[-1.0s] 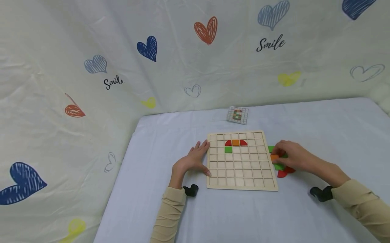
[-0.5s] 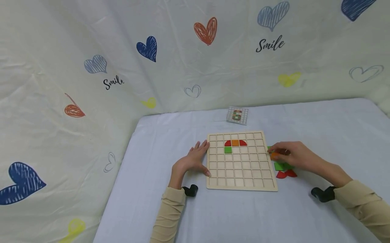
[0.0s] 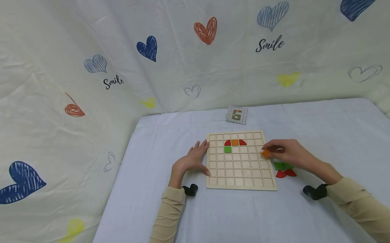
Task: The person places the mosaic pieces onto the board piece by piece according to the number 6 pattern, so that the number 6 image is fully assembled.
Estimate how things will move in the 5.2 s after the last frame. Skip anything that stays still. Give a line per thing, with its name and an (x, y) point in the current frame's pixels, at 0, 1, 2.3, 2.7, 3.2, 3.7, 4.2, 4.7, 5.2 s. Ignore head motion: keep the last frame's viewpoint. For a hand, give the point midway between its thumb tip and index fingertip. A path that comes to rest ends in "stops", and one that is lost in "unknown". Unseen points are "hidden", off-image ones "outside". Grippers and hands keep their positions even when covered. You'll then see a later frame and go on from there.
orange square tile: (266, 154) (246, 155) (228, 156) stops
right hand: (271, 155) (252, 155) (233, 158) (235, 157) (252, 156) (269, 152) (276, 150) stops

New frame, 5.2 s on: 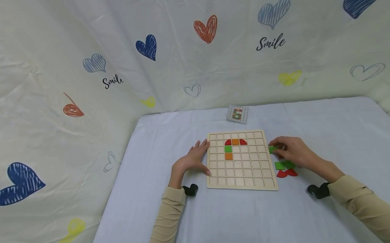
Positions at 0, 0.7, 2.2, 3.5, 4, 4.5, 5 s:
green square tile: (272, 149) (263, 149) (237, 156) stops
right hand: (277, 150) (270, 150) (244, 157) (267, 155) (280, 156) (286, 156) (287, 158)

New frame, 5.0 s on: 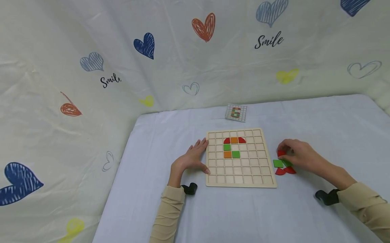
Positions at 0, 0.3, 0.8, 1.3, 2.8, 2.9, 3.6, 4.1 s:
red quarter-circle tile: (281, 153) (278, 152) (273, 149) (257, 152) (244, 154) stops
right hand: (285, 155) (281, 156) (276, 150) (263, 151) (252, 152) (254, 151) (278, 160) (281, 164)

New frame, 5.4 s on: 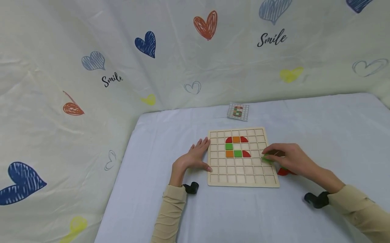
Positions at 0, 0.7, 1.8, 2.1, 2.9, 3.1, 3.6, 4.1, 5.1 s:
green square tile: (268, 159) (253, 159) (247, 161) stops
red quarter-circle tile: (282, 172) (282, 172) (282, 172) (282, 172) (282, 172) (282, 172) (282, 172) (283, 171) (265, 164)
right hand: (270, 158) (260, 161) (254, 163) (262, 161) (284, 164) (288, 166) (288, 175) (289, 173) (270, 167)

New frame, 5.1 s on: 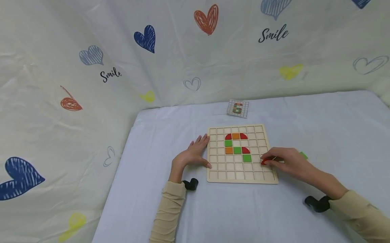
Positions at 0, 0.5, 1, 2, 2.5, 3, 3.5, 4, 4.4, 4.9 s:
red quarter-circle tile: (264, 161) (250, 166) stops
green square tile: (291, 164) (291, 164) (291, 164) (291, 164) (291, 164) (290, 165) (287, 164) (279, 162) (270, 161) (258, 162)
right hand: (270, 164) (254, 166) (252, 167) (269, 165) (291, 167) (295, 168) (291, 166) (288, 163) (278, 164) (266, 164)

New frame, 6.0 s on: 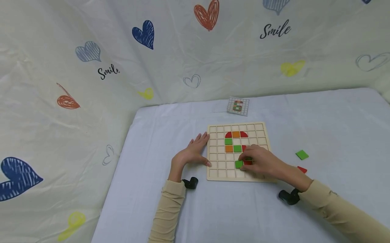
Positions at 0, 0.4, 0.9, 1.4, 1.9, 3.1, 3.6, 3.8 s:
red quarter-circle tile: (302, 169) (302, 169) (302, 169) (302, 169) (302, 169) (290, 169) (279, 164) (272, 163)
right hand: (245, 167) (248, 167) (263, 166) (280, 168) (298, 170) (295, 173) (281, 167) (274, 167)

